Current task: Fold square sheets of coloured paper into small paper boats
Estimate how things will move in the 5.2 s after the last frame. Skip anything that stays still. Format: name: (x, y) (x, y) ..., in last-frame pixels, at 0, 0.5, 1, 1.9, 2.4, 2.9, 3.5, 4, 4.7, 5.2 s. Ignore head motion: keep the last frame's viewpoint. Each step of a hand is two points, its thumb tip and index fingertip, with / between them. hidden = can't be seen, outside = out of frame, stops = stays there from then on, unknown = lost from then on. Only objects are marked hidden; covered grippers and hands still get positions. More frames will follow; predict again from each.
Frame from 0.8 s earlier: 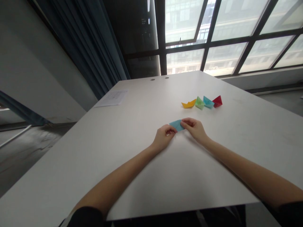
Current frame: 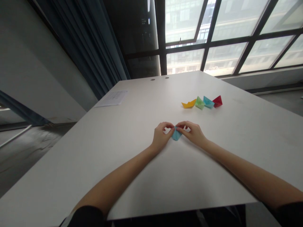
light blue paper boat: (176, 134) (176, 135) (176, 134) (177, 134) (177, 134) (178, 135) (178, 134) (178, 122) (174, 125) (175, 125)
right hand: (178, 129)/(176, 128) (178, 130)/(178, 130) (179, 130)/(177, 128) (179, 130)/(176, 129) (179, 131)/(177, 130) (182, 133)/(180, 133) (182, 132)/(180, 131) (182, 124)/(182, 123) (178, 129)/(178, 129) (179, 126)/(181, 128)

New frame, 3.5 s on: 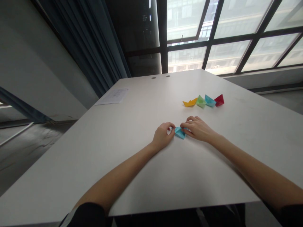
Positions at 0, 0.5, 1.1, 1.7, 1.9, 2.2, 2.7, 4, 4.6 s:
light blue paper boat: (180, 132) (180, 120) (175, 123) (177, 122) (177, 122) (177, 124) (178, 125) stops
left hand: (173, 131)/(175, 129) (179, 129)/(174, 120) (180, 129)/(174, 123) (180, 128)/(176, 123) (180, 128)/(177, 123) (179, 129)/(177, 124) (179, 128)/(179, 125) (175, 127)/(175, 123) (173, 129)/(175, 128)
right hand: (183, 130)/(182, 129) (184, 121)/(184, 121) (180, 127)/(179, 127) (181, 124)/(183, 126) (181, 123)/(183, 126) (181, 124)/(183, 127) (181, 124)/(182, 126) (182, 128)/(181, 123) (185, 127)/(183, 125)

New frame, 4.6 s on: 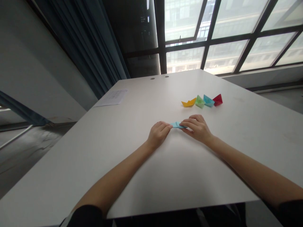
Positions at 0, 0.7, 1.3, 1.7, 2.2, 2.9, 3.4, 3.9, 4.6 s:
light blue paper boat: (177, 125) (177, 124) (174, 133) (170, 129) (173, 129) (175, 127) (175, 130) stops
left hand: (171, 130)/(173, 128) (175, 127)/(174, 126) (177, 125)/(175, 129) (171, 121)/(168, 126) (172, 122)/(171, 123) (170, 126)/(172, 125) (169, 129)/(173, 127) (173, 132)/(174, 128) (175, 133)/(175, 128)
right hand: (183, 127)/(180, 126) (182, 123)/(182, 120) (180, 123)/(179, 121) (176, 127)/(177, 128) (176, 129)/(178, 130) (181, 128)/(180, 129) (179, 132)/(176, 128) stops

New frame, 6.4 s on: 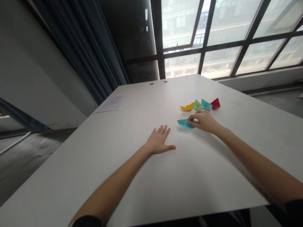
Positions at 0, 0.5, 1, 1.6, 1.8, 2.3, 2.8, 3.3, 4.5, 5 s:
light blue paper boat: (187, 124) (225, 104) (212, 114) (218, 110) stops
yellow paper boat: (187, 108) (187, 108) (187, 108) (187, 108) (186, 108) (202, 110) (219, 119) hidden (231, 116) (231, 116)
right hand: (189, 122)/(189, 122) (222, 104)/(226, 105) (215, 112)/(214, 111) (190, 104)/(188, 103) (189, 107)/(186, 106) (205, 109)/(203, 109) (221, 116)/(220, 118) (195, 116)/(193, 114) (185, 134)/(181, 120) unknown

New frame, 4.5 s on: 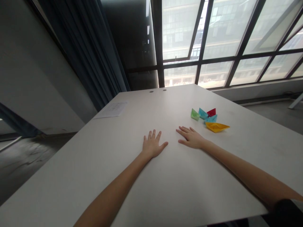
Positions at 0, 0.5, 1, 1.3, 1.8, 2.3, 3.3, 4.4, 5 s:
yellow paper boat: (217, 127) (217, 127) (217, 127) (217, 127) (217, 127) (217, 127) (217, 127) (167, 136) (157, 135)

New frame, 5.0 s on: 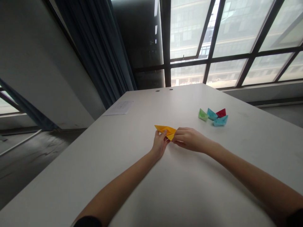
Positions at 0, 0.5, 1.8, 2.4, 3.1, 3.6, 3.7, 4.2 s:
yellow paper boat: (167, 132) (167, 137) (177, 139) (177, 136) (172, 137) (174, 135) (176, 135) (179, 136)
left hand: (167, 130)/(164, 129) (170, 134)/(165, 130) (173, 137)/(171, 140) (175, 140)/(174, 142) (170, 135)/(171, 134) (171, 132)/(170, 138) (173, 134)/(172, 138) (179, 144)/(181, 137)
right hand: (176, 142)/(173, 144) (172, 140)/(173, 141) (179, 135)/(179, 136) (182, 123)/(184, 124) (179, 136)/(177, 133) (181, 134)/(177, 133) (179, 133)/(177, 132) (178, 128)/(176, 129)

